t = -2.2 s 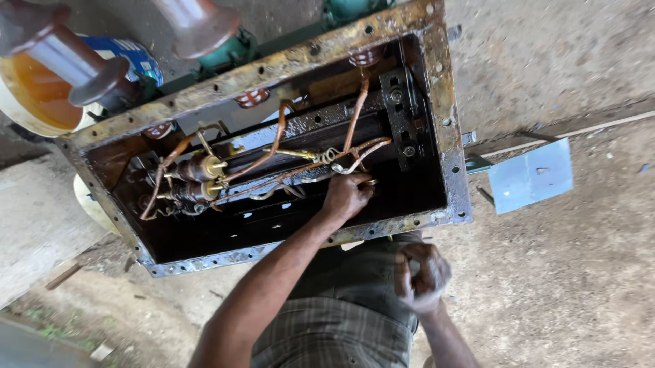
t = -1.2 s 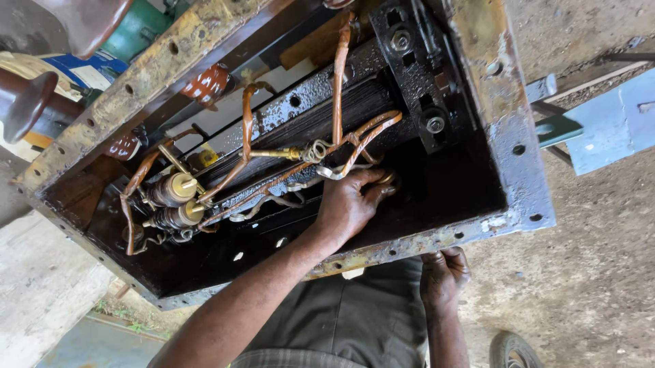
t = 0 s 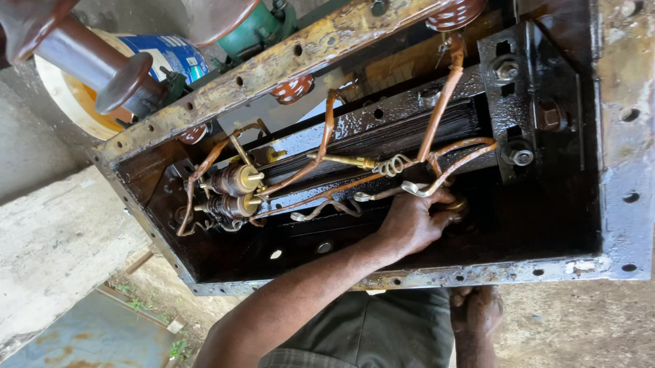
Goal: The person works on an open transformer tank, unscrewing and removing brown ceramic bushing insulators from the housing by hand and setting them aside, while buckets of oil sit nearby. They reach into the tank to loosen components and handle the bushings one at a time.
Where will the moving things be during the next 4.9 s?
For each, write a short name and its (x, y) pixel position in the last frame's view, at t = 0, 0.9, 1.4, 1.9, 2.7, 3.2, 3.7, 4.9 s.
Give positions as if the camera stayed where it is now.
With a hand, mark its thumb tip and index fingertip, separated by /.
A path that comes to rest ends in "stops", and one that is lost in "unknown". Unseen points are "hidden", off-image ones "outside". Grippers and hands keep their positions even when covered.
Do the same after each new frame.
brass washer and nut: (454, 209) (445, 206) (447, 207) (456, 207) (460, 205) (463, 208) (456, 222) hidden
left hand: (458, 220)/(457, 204) (446, 218)/(444, 197) (456, 217)/(463, 191) (467, 215)/(470, 189) (472, 217)/(474, 193) (474, 221)/(477, 194) (460, 238)/(467, 213) (459, 248)/(462, 229)
right hand: (494, 271)/(479, 270) (468, 274)/(468, 256) (481, 265)/(470, 259) (483, 262)/(465, 268) (475, 280)/(483, 263) (491, 274)/(476, 268) (470, 293)/(470, 285) (464, 302)/(452, 295)

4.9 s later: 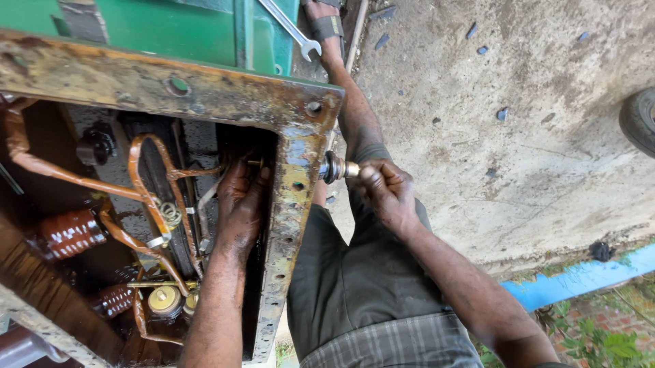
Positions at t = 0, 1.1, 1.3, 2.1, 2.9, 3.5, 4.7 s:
brown ceramic bushing with brass stud: (336, 168) (335, 164) (346, 169) (353, 173) hidden hidden hidden
brass washer and nut: hidden hidden hidden (254, 142) (251, 136) (254, 126) (245, 110)
left hand: (266, 169)/(265, 146) (261, 165)/(268, 152) (264, 161)/(268, 148) (268, 161)/(243, 125) (251, 138)/(256, 125) (256, 134)/(260, 108) (257, 130)/(240, 93)
right hand: (371, 169)/(365, 172) (359, 165)/(353, 168) (370, 144)/(356, 178) (365, 140)/(365, 155) (349, 135)/(362, 157) (351, 163)/(350, 130) (333, 151)/(328, 128)

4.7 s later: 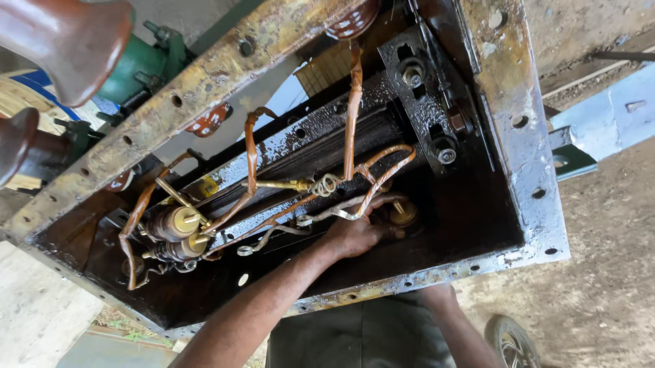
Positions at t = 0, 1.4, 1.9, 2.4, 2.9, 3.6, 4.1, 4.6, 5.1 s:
brown ceramic bushing with brass stud: hidden hidden (410, 255) hidden hidden hidden hidden hidden (412, 277)
left hand: (405, 236)/(405, 198) (398, 235)/(376, 237) (377, 226)/(368, 231) (369, 219)/(370, 199) (380, 222)/(381, 211) (380, 221)/(381, 218) (367, 223)/(373, 209) (394, 226)/(389, 218) (437, 261)/(418, 247)
right hand: (398, 264)/(406, 246) (426, 282)/(458, 273) (423, 276)/(425, 267) (462, 273)/(478, 253) (458, 284)/(465, 271) (454, 289)/(443, 254) (430, 281)/(429, 262) (449, 304)/(427, 272) (557, 337)/(544, 322)

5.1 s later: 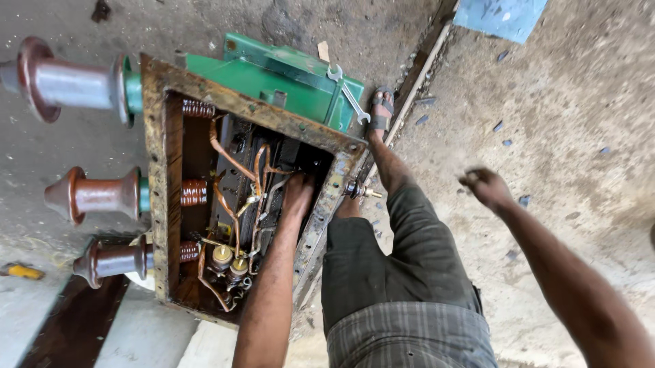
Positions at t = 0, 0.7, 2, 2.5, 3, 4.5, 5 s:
brown ceramic bushing with brass stud: (221, 257) (221, 257) (204, 270) outside (271, 357) outside outside
left hand: (314, 166)/(313, 167) (279, 240)/(269, 213) (176, 333)/(155, 320) outside outside outside outside
right hand: (450, 165)/(455, 162) (433, 293)/(436, 283) (391, 342)/(401, 327) outside outside outside outside

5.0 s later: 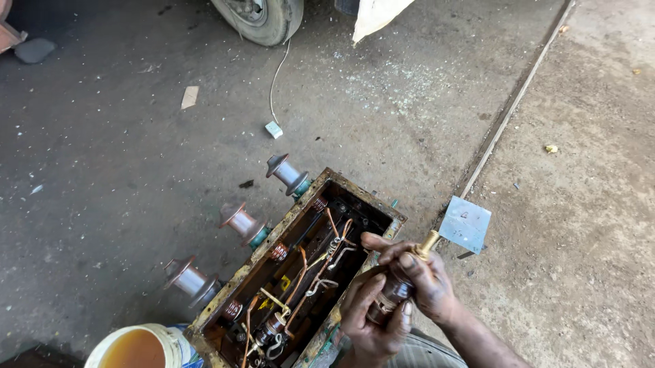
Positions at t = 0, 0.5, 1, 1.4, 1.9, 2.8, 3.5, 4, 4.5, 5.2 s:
brown ceramic bushing with brass stud: (397, 286) (392, 260) (384, 248) (420, 275) (416, 296) (451, 297) (486, 291) (615, 367) (495, 316) (491, 309)
left hand: (403, 309)/(379, 277) (380, 278)/(378, 249) (385, 269)/(372, 241) (410, 294)/(402, 263) (417, 319)/(418, 287) (443, 286)/(440, 276) (444, 306)/(440, 282) outside/(620, 351) (510, 338)/(490, 303) (486, 294)/(456, 264)
right hand: (407, 260)/(383, 258) (429, 241)/(390, 200) (470, 279)/(459, 230) (450, 258)/(436, 249) (433, 274)/(425, 285) (448, 318)/(447, 290) (492, 310)/(496, 284) (559, 353)/(590, 320) (502, 337)/(496, 306) (506, 333)/(494, 302)

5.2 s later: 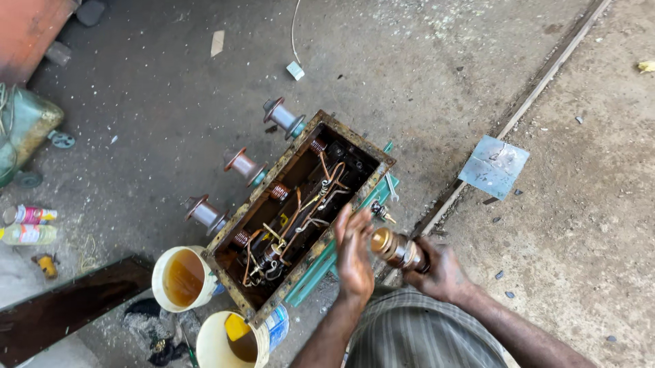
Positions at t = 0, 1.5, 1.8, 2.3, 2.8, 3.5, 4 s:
brown ceramic bushing with brass stud: (402, 251) (417, 260) (413, 254) (401, 261) (351, 249) (334, 248) (383, 260)
brown ceramic collar with washer: hidden (394, 256) (389, 253) (373, 262) (327, 248) (312, 242) (342, 242)
left hand: (350, 236)/(350, 207) (385, 233)/(398, 237) (375, 225)/(396, 234) (367, 249)/(375, 243) (322, 224)/(335, 233) (315, 257)/(327, 233) (354, 250)/(354, 231)
right hand: (410, 275)/(409, 246) (431, 273)/(430, 250) (425, 266)/(423, 238) (410, 276)/(412, 252) (360, 262)/(364, 243) (333, 260)/(339, 238) (378, 277)/(383, 245)

